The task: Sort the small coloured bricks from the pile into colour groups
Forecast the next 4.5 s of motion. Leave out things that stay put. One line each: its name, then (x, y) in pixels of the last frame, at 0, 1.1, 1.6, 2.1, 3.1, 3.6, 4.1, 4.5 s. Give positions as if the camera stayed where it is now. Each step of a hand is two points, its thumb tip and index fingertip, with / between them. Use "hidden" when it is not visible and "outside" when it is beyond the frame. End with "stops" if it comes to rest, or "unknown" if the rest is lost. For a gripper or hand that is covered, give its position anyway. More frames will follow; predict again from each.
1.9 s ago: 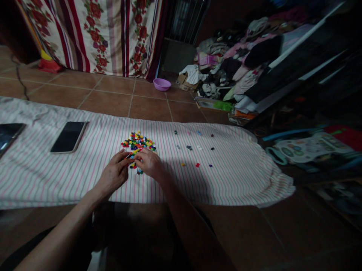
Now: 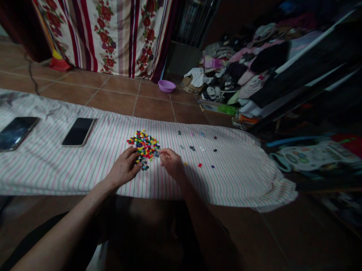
dark brown brick: (160, 152) (222, 142) (216, 138) stops
right hand: (162, 155)/(159, 154) (223, 144)/(223, 143) (219, 141)/(218, 141) (222, 137)/(218, 136) (143, 163)/(142, 164) stops

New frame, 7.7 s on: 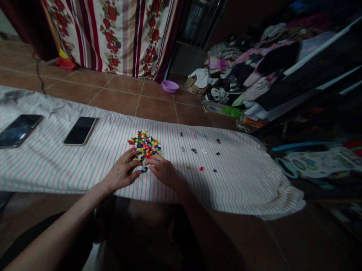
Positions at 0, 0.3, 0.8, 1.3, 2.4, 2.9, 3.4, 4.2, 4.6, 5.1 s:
tan brick: hidden hidden hidden hidden (148, 161) (157, 162) (191, 161) (226, 169) (227, 170) (228, 171)
right hand: (150, 167)/(145, 165) (148, 167)/(143, 165) (147, 167)/(143, 165) (146, 167)/(143, 166) (147, 164)/(148, 164) (157, 165)/(157, 165) (190, 160)/(190, 161) (228, 170)/(227, 170) (228, 171)/(227, 171) (230, 173)/(228, 173)

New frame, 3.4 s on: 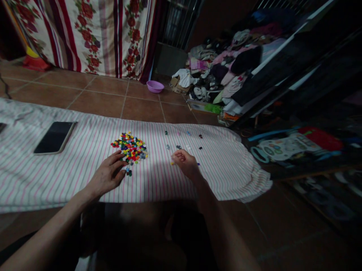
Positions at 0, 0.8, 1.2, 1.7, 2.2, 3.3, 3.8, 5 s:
tan brick: (173, 157) (206, 161) stops
right hand: (174, 156)/(174, 157) (209, 161)/(208, 161) (210, 163)/(209, 163) (211, 164)/(210, 165) (212, 162)/(211, 162) (138, 157)/(138, 159) (129, 162)/(129, 162) (147, 154)/(144, 154)

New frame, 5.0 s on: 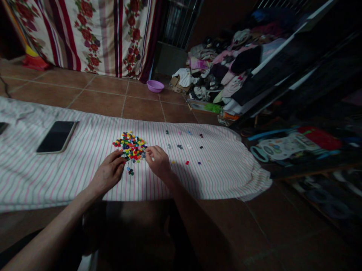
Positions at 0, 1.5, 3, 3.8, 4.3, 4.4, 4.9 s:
tan brick: (147, 152) (209, 161) (214, 163) stops
right hand: (149, 153)/(146, 153) (211, 163)/(208, 161) (163, 154)/(159, 154) (138, 162)/(136, 162) (139, 162)/(137, 163) (139, 162)/(137, 164) (143, 164)/(141, 165)

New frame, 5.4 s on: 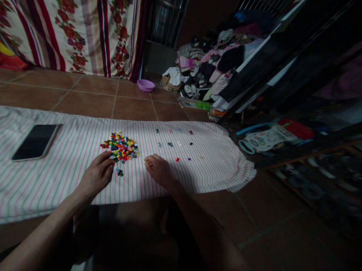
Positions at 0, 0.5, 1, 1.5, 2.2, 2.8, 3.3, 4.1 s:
yellow-green brick: (145, 161) (173, 151) (202, 151) (202, 145) (201, 144) stops
right hand: (147, 163)/(145, 162) (176, 151)/(172, 151) (206, 151)/(205, 148) (206, 146)/(204, 146) unknown

